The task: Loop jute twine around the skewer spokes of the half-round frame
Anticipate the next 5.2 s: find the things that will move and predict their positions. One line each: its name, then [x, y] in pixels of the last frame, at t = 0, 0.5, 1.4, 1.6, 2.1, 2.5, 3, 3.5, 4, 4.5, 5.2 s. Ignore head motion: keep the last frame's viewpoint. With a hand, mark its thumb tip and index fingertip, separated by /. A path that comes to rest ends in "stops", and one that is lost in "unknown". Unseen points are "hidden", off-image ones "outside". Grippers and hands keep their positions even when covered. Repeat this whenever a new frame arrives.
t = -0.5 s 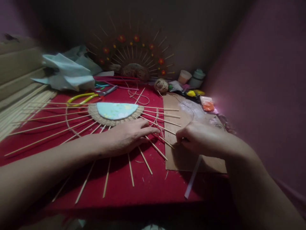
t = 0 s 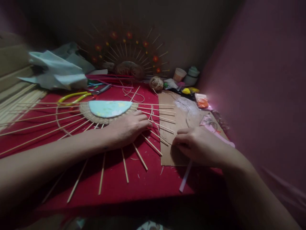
jute twine strand: [160, 140] [160, 147] [152, 120] [152, 120] [152, 120] [147, 127] [147, 130] [145, 129] [146, 147] [146, 156] [157, 180]
left hand: [148, 127]/[151, 130] [151, 128]/[158, 132] [147, 125]/[145, 129] [147, 129]/[143, 134] [143, 130]/[141, 134] [142, 134]/[142, 138] [141, 141]/[140, 146] [133, 138]/[135, 142] [133, 150]/[135, 154] [135, 154]/[138, 163] [149, 174]/[145, 180]
right hand: [183, 144]/[179, 151] [171, 159]/[167, 163] [161, 109]/[158, 112] [165, 108]/[162, 110] [172, 102]/[169, 102] [157, 118]/[153, 117] [158, 119]/[153, 115] [159, 125]/[157, 124] [159, 143]/[160, 146] [157, 154]/[149, 152] [162, 179]/[163, 185]

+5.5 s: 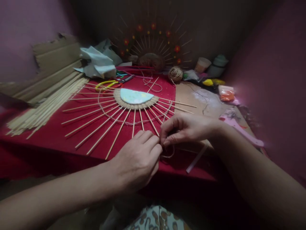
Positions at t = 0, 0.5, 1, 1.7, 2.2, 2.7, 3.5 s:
jute twine strand: [168, 156] [161, 159] [156, 169] [133, 132] [130, 132] [147, 129] [150, 135]
left hand: [159, 155]/[157, 157] [151, 164]/[153, 165] [141, 174]/[150, 171] [120, 127]/[122, 130] [109, 127]/[112, 127] [141, 127]/[147, 119] [146, 130]/[152, 129]
right hand: [164, 145]/[165, 148] [158, 139]/[154, 139] [159, 138]/[153, 139] [152, 136]/[140, 123] [153, 129]/[145, 119] [149, 124]/[155, 126] [150, 127]/[156, 129]

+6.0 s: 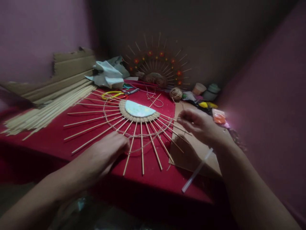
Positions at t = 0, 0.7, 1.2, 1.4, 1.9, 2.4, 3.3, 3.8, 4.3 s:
jute twine strand: [142, 147] [137, 135] [120, 138] [117, 136] [116, 136] [113, 135] [105, 140] [101, 150] [101, 163]
left hand: [125, 151]/[127, 156] [132, 140]/[131, 144] [111, 129]/[114, 132] [100, 121]/[101, 128] [92, 120]/[94, 125] [91, 119]/[92, 125] [88, 126]/[90, 129] [81, 150]/[85, 146] [75, 169]/[80, 162]
right hand: [178, 121]/[181, 125] [134, 84]/[136, 89] [156, 87]/[151, 89] [147, 123]/[144, 125] [140, 141]/[138, 140] [140, 142]/[138, 142] [127, 136]/[122, 141] [129, 139]/[119, 142] [124, 138]/[121, 141]

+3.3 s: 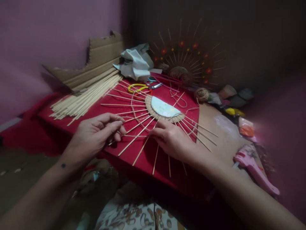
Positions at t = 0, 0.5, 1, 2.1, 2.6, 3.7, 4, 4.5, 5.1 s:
jute twine strand: [137, 136] [134, 146] [133, 157] [137, 126] [137, 126] [128, 125] [123, 127] [119, 137] [120, 137]
left hand: [125, 122]/[125, 125] [120, 145]/[122, 141] [116, 162]/[118, 155] [127, 108]/[126, 107] [124, 110]/[123, 109] [121, 114]/[120, 114] [111, 120]/[112, 120] [107, 142]/[105, 138] [103, 141]/[106, 133]
right hand: [155, 135]/[150, 138] [157, 138]/[146, 138] [151, 136]/[147, 138] [157, 133]/[149, 130] [156, 135]/[148, 133] [136, 124]/[133, 128] [132, 125]/[133, 128] [135, 124]/[133, 130] [135, 124]/[134, 129]

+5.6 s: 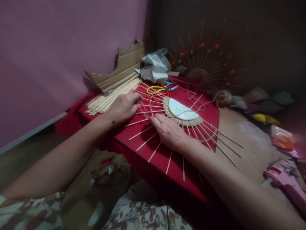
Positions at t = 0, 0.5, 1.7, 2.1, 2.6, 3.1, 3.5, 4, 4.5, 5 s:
half-round frame with skewer spokes: [181, 115] [181, 115] [181, 115] [181, 115] [181, 115] [180, 117] [181, 119] [185, 121] stops
jute twine strand: [145, 112] [147, 112] [140, 109] [134, 117] [135, 118] [147, 108] [147, 114] [154, 120] [154, 123] [156, 124]
left hand: [140, 106]/[144, 103] [141, 103]/[143, 101] [132, 101]/[132, 100] [123, 109]/[125, 108] [123, 110]/[125, 110] [142, 102]/[146, 104] [145, 102]/[147, 103] [150, 109]/[151, 110] [149, 109]/[148, 109] [150, 108]/[147, 107]
right hand: [157, 124]/[150, 126] [160, 121]/[155, 119] [152, 117]/[146, 114] [150, 111]/[148, 114] [150, 111]/[148, 114] [154, 121]/[152, 125] [158, 129]/[155, 132] [170, 140]/[163, 138] [212, 141]/[204, 143] [257, 129]/[257, 127]

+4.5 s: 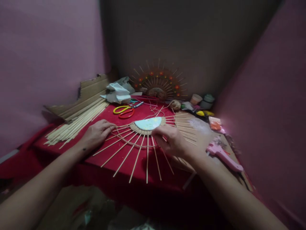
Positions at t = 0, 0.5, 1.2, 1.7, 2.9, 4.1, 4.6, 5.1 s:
jute twine strand: [122, 138] [126, 139] [125, 140] [124, 139] [124, 139] [124, 138] [122, 138] [113, 137]
left hand: [114, 127]/[116, 128] [115, 126]/[115, 126] [114, 126]/[115, 127] [114, 126]/[116, 127] [113, 127]/[116, 128] [113, 127]/[116, 128] [109, 126]/[114, 128] [104, 129]/[107, 132]
right hand: [158, 137]/[153, 141] [187, 122]/[185, 120] [186, 121]/[188, 119] [185, 121]/[185, 119] [183, 123]/[183, 121] [181, 121]/[184, 121] [172, 125]/[169, 124] [129, 133]/[125, 136]

